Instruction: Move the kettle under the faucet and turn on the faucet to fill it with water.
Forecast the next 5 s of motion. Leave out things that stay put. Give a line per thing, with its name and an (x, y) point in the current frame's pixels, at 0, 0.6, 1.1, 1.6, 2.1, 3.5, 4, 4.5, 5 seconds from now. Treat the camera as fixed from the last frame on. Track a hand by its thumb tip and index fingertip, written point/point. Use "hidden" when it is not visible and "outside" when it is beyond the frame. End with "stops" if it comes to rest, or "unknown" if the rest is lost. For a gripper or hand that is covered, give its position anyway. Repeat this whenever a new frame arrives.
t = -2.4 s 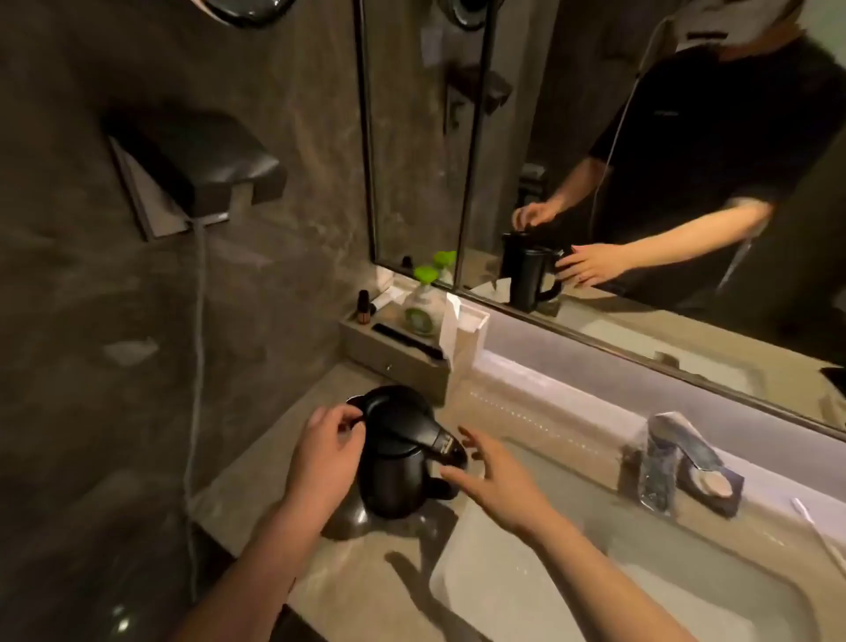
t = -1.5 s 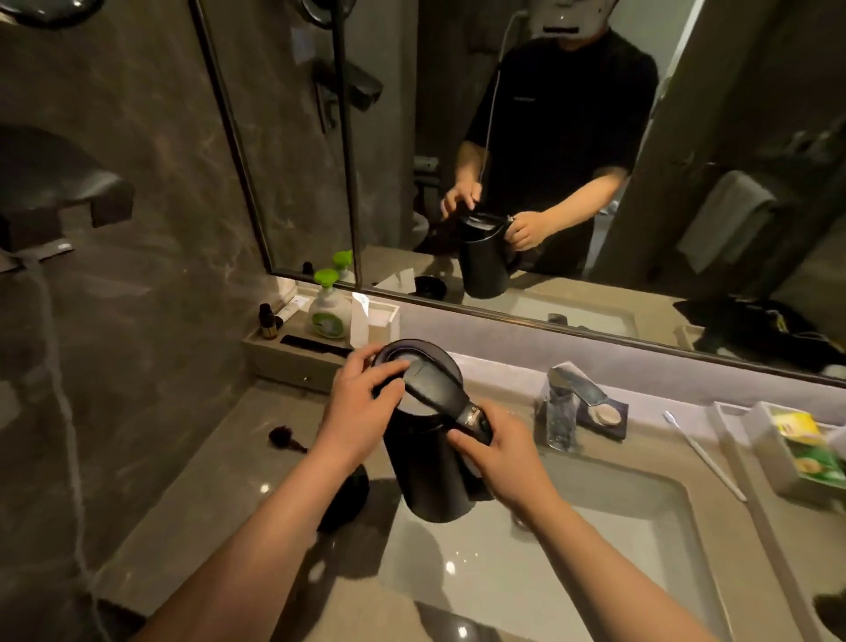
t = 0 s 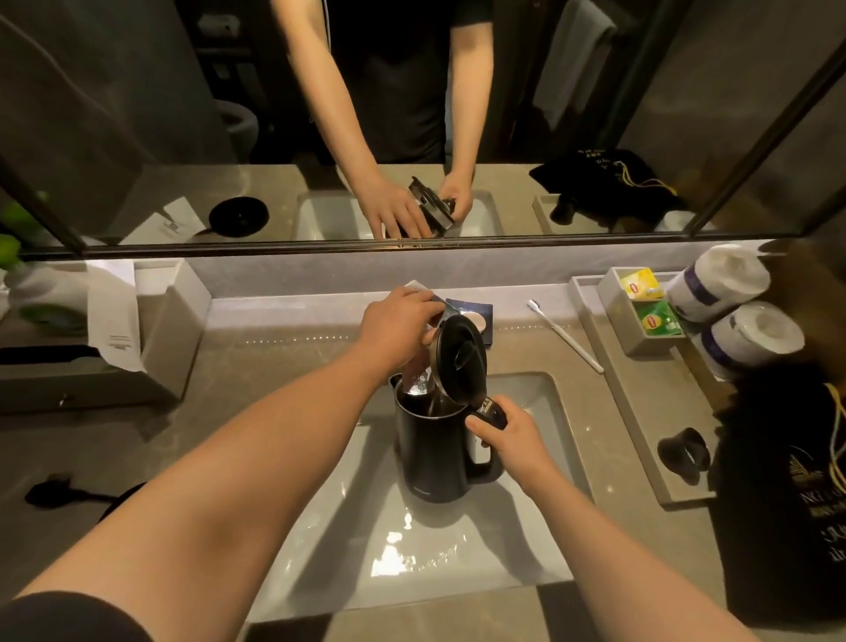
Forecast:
left hand: (426, 336)/(443, 308) (420, 325)/(433, 306) (414, 331)/(428, 297) (411, 334)/(426, 297) (410, 337)/(424, 296) (403, 343)/(421, 295) stops

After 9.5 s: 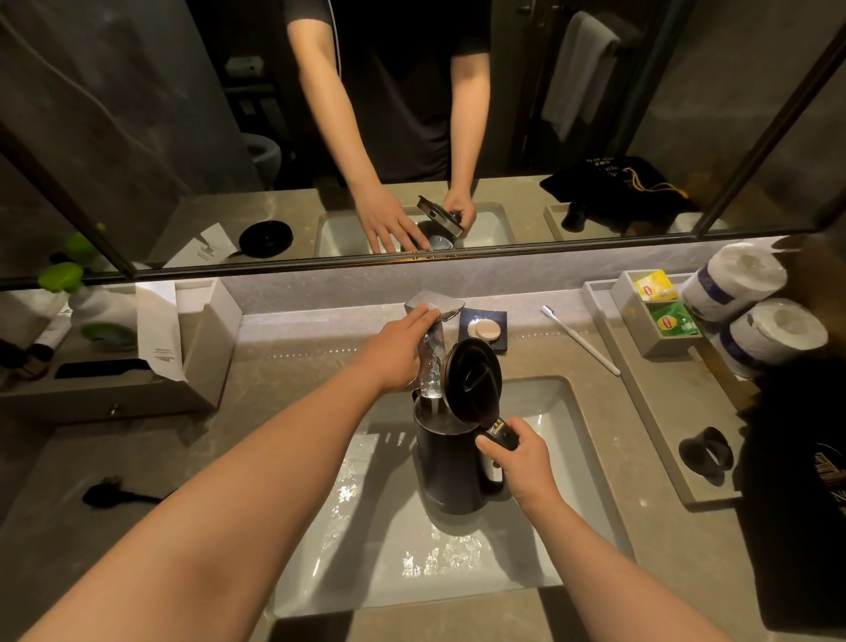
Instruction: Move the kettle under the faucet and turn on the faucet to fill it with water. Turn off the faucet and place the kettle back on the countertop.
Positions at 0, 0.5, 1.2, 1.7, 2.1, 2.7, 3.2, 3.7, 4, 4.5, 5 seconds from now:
black electric kettle: (455, 450) (454, 451) (454, 450) (452, 452) (452, 451) (470, 464) (515, 469) (516, 476) (452, 467) (157, 520) (99, 541)
left hand: (416, 350)/(436, 307) (413, 350)/(435, 306) (413, 351)/(436, 307) (407, 347)/(439, 307) (405, 347)/(445, 313) (475, 374)/(470, 338) (476, 399)/(478, 378) (473, 396)/(478, 401) (385, 414)/(404, 408) (57, 514)/(62, 492) outside/(16, 517)
right hand: (478, 438)/(488, 437) (477, 441)/(487, 439) (476, 441)/(486, 435) (476, 444)/(486, 438) (474, 445)/(485, 443) (492, 464)/(509, 464) (550, 472)/(561, 466) (565, 475)/(572, 462) (496, 462)/(509, 445) (232, 486)/(224, 464) (170, 495)/(148, 478)

